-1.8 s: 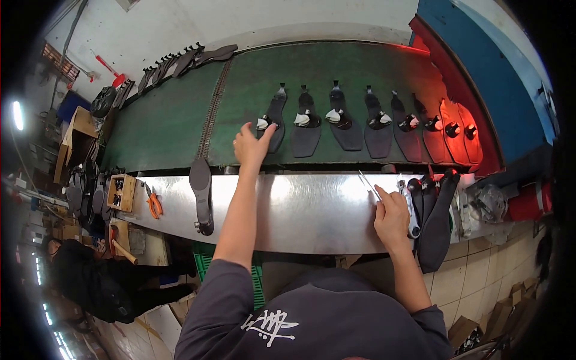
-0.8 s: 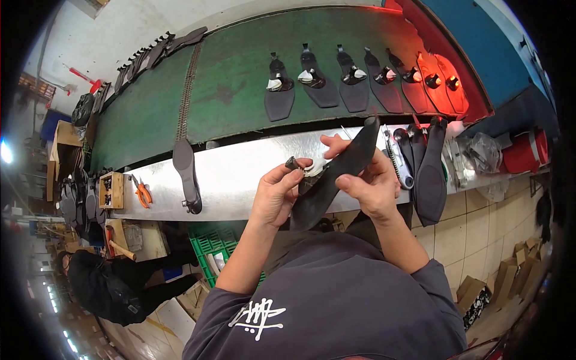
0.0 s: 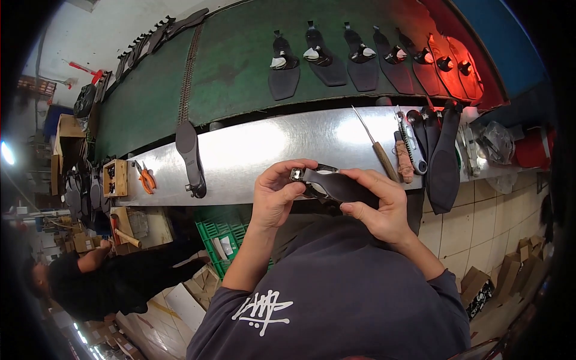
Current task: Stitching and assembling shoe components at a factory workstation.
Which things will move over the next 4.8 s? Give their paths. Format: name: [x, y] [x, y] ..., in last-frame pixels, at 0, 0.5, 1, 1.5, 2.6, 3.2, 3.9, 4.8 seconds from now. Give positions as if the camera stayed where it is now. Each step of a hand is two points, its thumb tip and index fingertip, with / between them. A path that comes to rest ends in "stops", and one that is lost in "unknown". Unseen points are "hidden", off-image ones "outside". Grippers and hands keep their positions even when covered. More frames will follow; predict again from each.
black shoe sole: [347, 188] [347, 191] [346, 192] [345, 201] [345, 197] [345, 199] [341, 194] [339, 205]
black shoe heel: [311, 178] [312, 181] [313, 182] [315, 191] [321, 189] [322, 190] [316, 187] [318, 202]
left hand: [303, 188]/[302, 165] [305, 191]/[305, 168] [307, 194]/[305, 171] [307, 203]/[311, 183] [308, 198]/[319, 173] [315, 196]/[321, 174] [310, 191]/[317, 167] [315, 195]/[326, 193]
right hand: [346, 208]/[346, 173] [346, 209]/[343, 179] [346, 206]/[342, 177] [347, 210]/[340, 182] [340, 206]/[336, 197] [338, 214]/[336, 199] [336, 210]/[336, 201] [338, 204]/[343, 201]

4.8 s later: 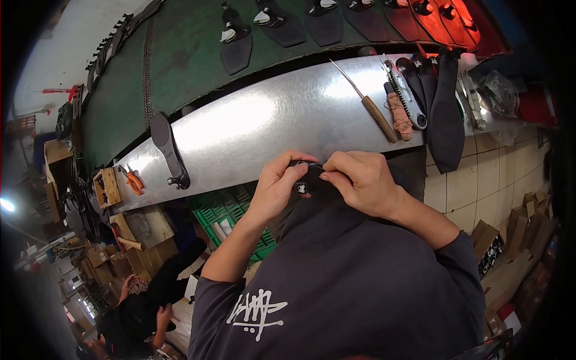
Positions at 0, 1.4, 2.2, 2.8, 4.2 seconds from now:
black shoe sole: [328, 175] [294, 104] [331, 99] [337, 118] [283, 73]
black shoe heel: [304, 175] [267, 160] [295, 167] [282, 162] [289, 154]
wooden-handled awl: [366, 102] [361, 111] [331, 148] [320, 171] [303, 202]
left hand: [301, 166]/[313, 163] [255, 145]/[264, 131] [279, 134]/[292, 142] [230, 144]/[279, 146] [249, 118]/[288, 123]
right hand: [328, 174]/[333, 170] [356, 120]/[348, 102] [333, 155]/[319, 145] [325, 170]/[312, 165] [317, 194]/[315, 192]

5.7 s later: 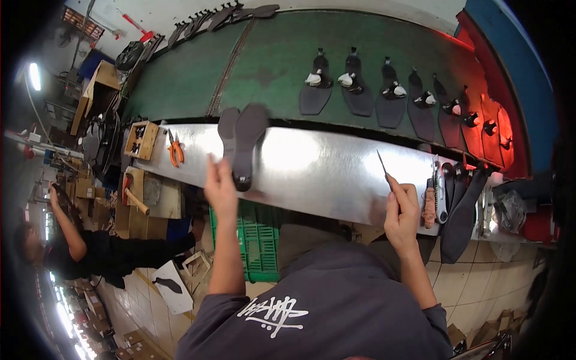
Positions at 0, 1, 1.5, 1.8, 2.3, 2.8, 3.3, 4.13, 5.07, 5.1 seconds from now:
black shoe sole: [316, 88] [317, 77] [402, 187] [416, 203] [379, 218] [378, 221] [375, 222] [372, 227] [371, 222] [371, 223]
black shoe heel: [317, 80] [311, 85] [369, 184] [352, 193] [351, 205] [352, 203] [353, 204] [354, 212] stops
wooden-handled awl: [389, 180] [419, 176] [420, 183] [421, 188] stops
left hand: [222, 163]/[212, 154] [319, 91]/[313, 83] [360, 191]/[365, 175] [344, 189]/[350, 174] [342, 206]/[347, 184] [343, 209]/[348, 188] [345, 214]/[349, 190] [335, 222]/[352, 205] [349, 214]/[361, 196] [349, 214]/[361, 196]
right hand: [393, 196]/[390, 179] [418, 185]/[424, 165] [417, 198]/[412, 160] [409, 224]/[420, 214] [380, 237]/[389, 206] [378, 237]/[384, 209] [380, 236]/[385, 210] [378, 236]/[383, 214] [374, 228]/[372, 221] [374, 229]/[372, 222]

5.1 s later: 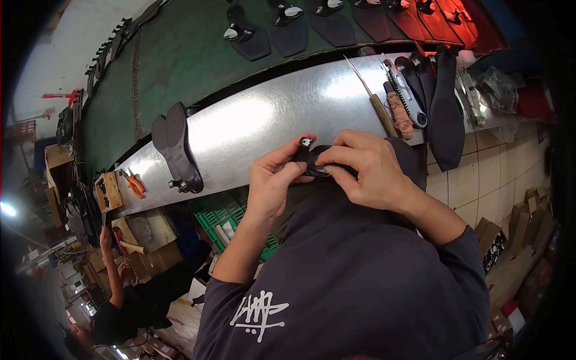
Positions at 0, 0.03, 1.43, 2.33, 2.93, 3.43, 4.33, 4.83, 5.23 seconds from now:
black shoe sole: [331, 162] [331, 162] [331, 158] [335, 174] [329, 179] [313, 162] [309, 100] [319, 101] [347, 102]
black shoe heel: [304, 155] [304, 155] [302, 155] [308, 177] [302, 182] [269, 177] [290, 164] [290, 160] [296, 158]
wooden-handled awl: [373, 98] [373, 98] [373, 98] [373, 98] [373, 98] [373, 98] [317, 171] [326, 154] [329, 168]
left hand: [302, 164]/[306, 137] [302, 164]/[306, 137] [297, 161]/[303, 135] [312, 166]/[322, 159] [306, 172]/[311, 170] [266, 161]/[275, 156] [277, 138]/[289, 138] [260, 136]/[283, 133] [243, 143]/[284, 144]
right hand: [334, 169]/[328, 162] [335, 169]/[329, 162] [330, 181]/[329, 173] [334, 172]/[341, 169] [328, 180]/[327, 167] [332, 125]/[328, 109] [320, 175]/[306, 144] [326, 159]/[311, 141] [321, 157]/[311, 153]

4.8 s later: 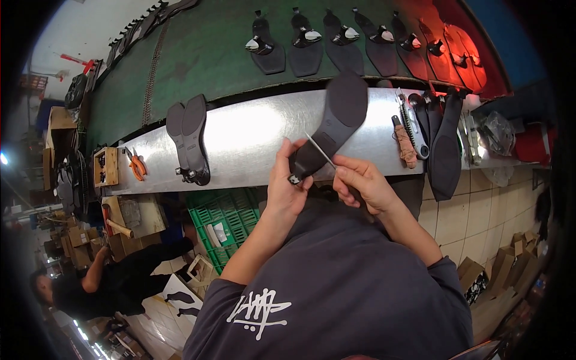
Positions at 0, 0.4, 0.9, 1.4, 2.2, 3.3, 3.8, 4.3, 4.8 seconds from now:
black shoe sole: [335, 121] [361, 126] [366, 135] [278, 98] [271, 111] [218, 117] [193, 133] stops
black shoe heel: [298, 171] [304, 170] [294, 169] [297, 171] [291, 168] [227, 172] [199, 176] stops
black shoe sole: [266, 49] [266, 49] [266, 49] [266, 49] [266, 49] [266, 49] [266, 49] [259, 49] [329, 117]
black shoe heel: [258, 45] [258, 45] [258, 45] [258, 45] [258, 45] [258, 45] [258, 45] [245, 47] [296, 91]
wooden-handled awl: [337, 168] [337, 182] [319, 181] [320, 178] [315, 183] [344, 165] [369, 127] [374, 114] [378, 117]
left hand: [281, 141]/[301, 143] [265, 143]/[302, 153] [243, 146]/[295, 156] [259, 138]/[291, 142] [251, 126]/[288, 140] [205, 121]/[224, 140] [152, 133]/[153, 139] [259, 45]/[233, 46] [300, 111]/[290, 97]
right hand: [337, 172]/[325, 155] [334, 170]/[324, 166] [328, 184]/[319, 182] [327, 181]/[327, 180] [321, 196]/[315, 187] [342, 161]/[327, 145] [373, 136]/[366, 123] [380, 127]/[377, 106] [385, 131]/[373, 95]

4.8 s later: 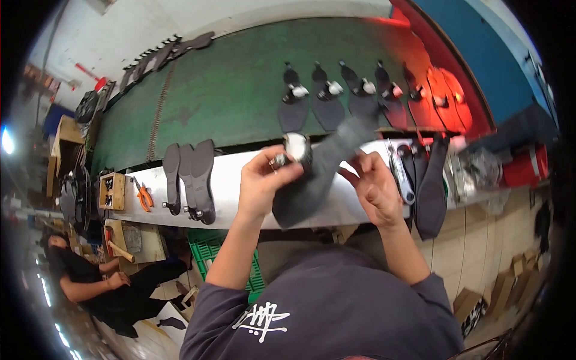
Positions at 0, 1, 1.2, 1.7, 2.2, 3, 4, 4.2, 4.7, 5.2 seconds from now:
black shoe sole: [322, 171] [336, 219] [336, 219] [337, 219] [339, 220] [360, 223] [360, 176] [363, 178] [513, 96] hidden
black shoe heel: [293, 151] [309, 210] [309, 211] [310, 211] [312, 211] [296, 199] [337, 211] [350, 201] [524, 116] hidden
wooden-handled awl: [366, 171] [372, 182] stops
left hand: [296, 169]/[288, 156] [305, 221]/[305, 200] [306, 221]/[306, 200] unknown
right hand: [365, 188]/[358, 155] [342, 233]/[339, 207] [342, 233]/[338, 209] [342, 233]/[338, 209] [345, 233]/[338, 209] [364, 195]/[337, 191] [363, 178]/[355, 186] [374, 179]/[369, 165] [509, 129]/[515, 107] [525, 68]/[527, 69]

